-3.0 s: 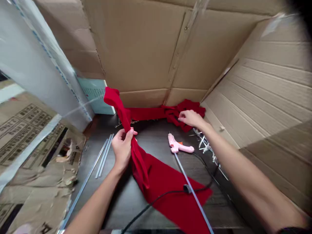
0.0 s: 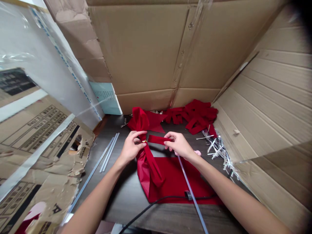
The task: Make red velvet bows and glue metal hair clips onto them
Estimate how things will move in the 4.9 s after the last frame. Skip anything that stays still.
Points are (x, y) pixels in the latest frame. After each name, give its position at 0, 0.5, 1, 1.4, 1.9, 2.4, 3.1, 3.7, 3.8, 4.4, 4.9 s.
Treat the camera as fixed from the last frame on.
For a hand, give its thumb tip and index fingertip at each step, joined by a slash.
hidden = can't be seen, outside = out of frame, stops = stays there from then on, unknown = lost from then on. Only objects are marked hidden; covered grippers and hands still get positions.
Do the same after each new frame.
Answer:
large red velvet bow: (145, 146) (151, 150) stops
narrow red velvet strip: (158, 140) (158, 145) (159, 145) (157, 144) (158, 145) (157, 145) (155, 149) (155, 148) (155, 148) (156, 146) (158, 148)
left hand: (146, 144)/(148, 133) (153, 149)/(155, 137) (156, 151)/(156, 137) (156, 151)/(156, 137) (156, 150)/(156, 137) (154, 149)/(155, 137) (156, 147)/(158, 146) (154, 146)/(155, 149) (154, 146)/(155, 149) (154, 144)/(154, 144) (155, 149)/(158, 140)
right hand: (165, 143)/(165, 141) (160, 146)/(160, 144) (159, 148)/(158, 145) (157, 145)/(156, 145) (160, 147)/(156, 143) (168, 135)/(170, 144) (156, 146)/(159, 153) (157, 148)/(159, 155) (156, 148)/(158, 155) (160, 143)/(159, 139) (158, 144)/(157, 143)

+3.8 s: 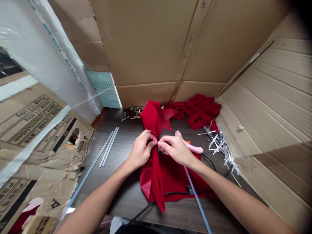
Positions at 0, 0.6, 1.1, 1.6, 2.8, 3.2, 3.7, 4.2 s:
narrow red velvet strip: (157, 143) (158, 141) (161, 142) (163, 146) (163, 142) (163, 143) (162, 145) (164, 147)
left hand: (156, 140)/(157, 144) (156, 139)/(156, 139) (157, 143)/(160, 135) (160, 146)/(163, 138) (161, 147)/(161, 136) (161, 146)/(161, 134) (162, 149)/(164, 133) (164, 152)/(166, 135)
right hand: (158, 143)/(160, 150) (162, 138)/(160, 134) (160, 139)/(159, 138) (164, 133)/(164, 137) (163, 142)/(160, 141) (162, 142)/(164, 145) (163, 143)/(164, 144) (166, 144)/(166, 145)

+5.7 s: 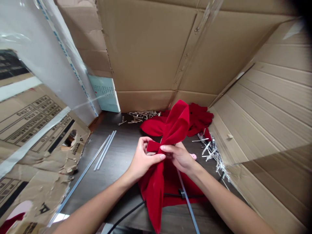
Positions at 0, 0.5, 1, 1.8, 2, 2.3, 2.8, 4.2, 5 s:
large red velvet bow: (163, 147) (162, 146) (162, 147) (163, 149) (164, 149) (165, 150) (160, 148) (156, 151) (156, 152)
narrow red velvet strip: (155, 147) (154, 145) (154, 147) (158, 150) (161, 154) (165, 155) (159, 148) stops
left hand: (165, 156)/(153, 142) (165, 152)/(166, 150) (164, 154)/(164, 152) (164, 152)/(152, 153) (164, 154)/(156, 153) (164, 159)/(161, 157) (162, 151)/(155, 151) (156, 147)/(161, 147) (158, 148)/(164, 146)
right hand: (161, 148)/(167, 147) (162, 146)/(167, 151) (158, 147)/(162, 149) (163, 149)/(162, 147) (165, 151)/(164, 151) (167, 147)/(164, 150) (162, 152)/(162, 145) (158, 148)/(164, 153) (159, 145)/(165, 154)

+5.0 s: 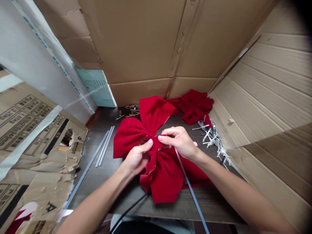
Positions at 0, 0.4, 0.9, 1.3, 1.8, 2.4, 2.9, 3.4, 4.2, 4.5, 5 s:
left hand: (155, 140)/(162, 137) (156, 142)/(159, 141) (157, 144)/(160, 143) (156, 141)/(153, 140) (156, 141)/(150, 144) (157, 142)/(157, 139) (156, 140)/(154, 144) (151, 138)/(150, 147) (150, 139)/(151, 146) (152, 142)/(149, 148) (150, 139)/(149, 133)
right hand: (157, 137)/(164, 146) (158, 137)/(163, 143) (156, 141)/(158, 145) (154, 138)/(163, 145) (155, 139)/(160, 145) (155, 142)/(163, 143) (157, 139)/(160, 142) (153, 143)/(155, 139) (153, 143)/(158, 143) (155, 143)/(160, 143) (161, 136)/(161, 138)

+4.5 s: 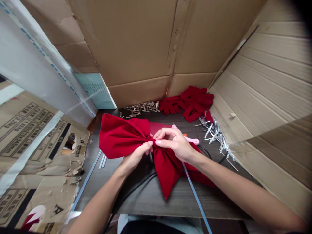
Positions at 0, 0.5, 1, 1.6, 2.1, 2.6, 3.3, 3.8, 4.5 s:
large red velvet bow: (152, 140) (153, 139) (140, 133) (140, 136) (137, 136) (137, 137) (139, 140) (142, 143) (143, 144)
narrow red velvet strip: (152, 140) (153, 139) (139, 132) (140, 135) (137, 136) (137, 137) (139, 140) (142, 143) (143, 144)
pink hot glue gun: (181, 136) (181, 136) (176, 134) (174, 125) (181, 107) (179, 117) (177, 132) (178, 135) (177, 136)
left hand: (153, 142)/(149, 147) (150, 139)/(148, 133) (136, 132)/(135, 126) (137, 136)/(140, 133) (135, 138)/(140, 135) (134, 137)/(141, 135) (136, 143)/(143, 140) (139, 145)/(146, 145) (139, 146)/(145, 146)
right hand: (155, 142)/(160, 143) (160, 135)/(161, 137) (182, 138)/(183, 137) (172, 133)/(179, 127) (187, 121)/(183, 113) unknown

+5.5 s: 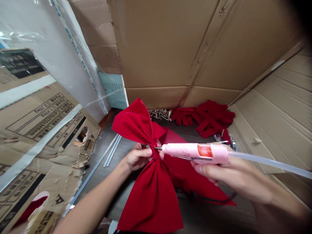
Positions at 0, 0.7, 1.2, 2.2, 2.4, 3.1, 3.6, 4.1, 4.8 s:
large red velvet bow: (155, 151) (154, 151) (153, 150) (155, 141) (154, 140) (154, 139) (152, 140) (154, 138) (153, 145)
narrow red velvet strip: (155, 151) (154, 151) (153, 150) (155, 141) (154, 140) (154, 139) (152, 139) (153, 138) (153, 145)
pink hot glue gun: (196, 153) (199, 157) (198, 156) (201, 122) (202, 122) (198, 124) (198, 124) (207, 137) (193, 148)
left hand: (151, 152)/(158, 150) (150, 151)/(157, 146) (150, 151)/(155, 148) (152, 143)/(156, 137) (154, 143)/(154, 134) (151, 137)/(151, 134) (152, 139)/(149, 131) (151, 139)/(152, 133) (151, 145)/(157, 134)
right hand: (195, 167)/(188, 163) (199, 169)/(194, 163) (198, 166)/(190, 161) (200, 131)/(202, 130) (199, 131)/(201, 130) (197, 132)/(201, 132) (197, 132)/(200, 133) (201, 149)/(194, 154) (191, 165)/(187, 166)

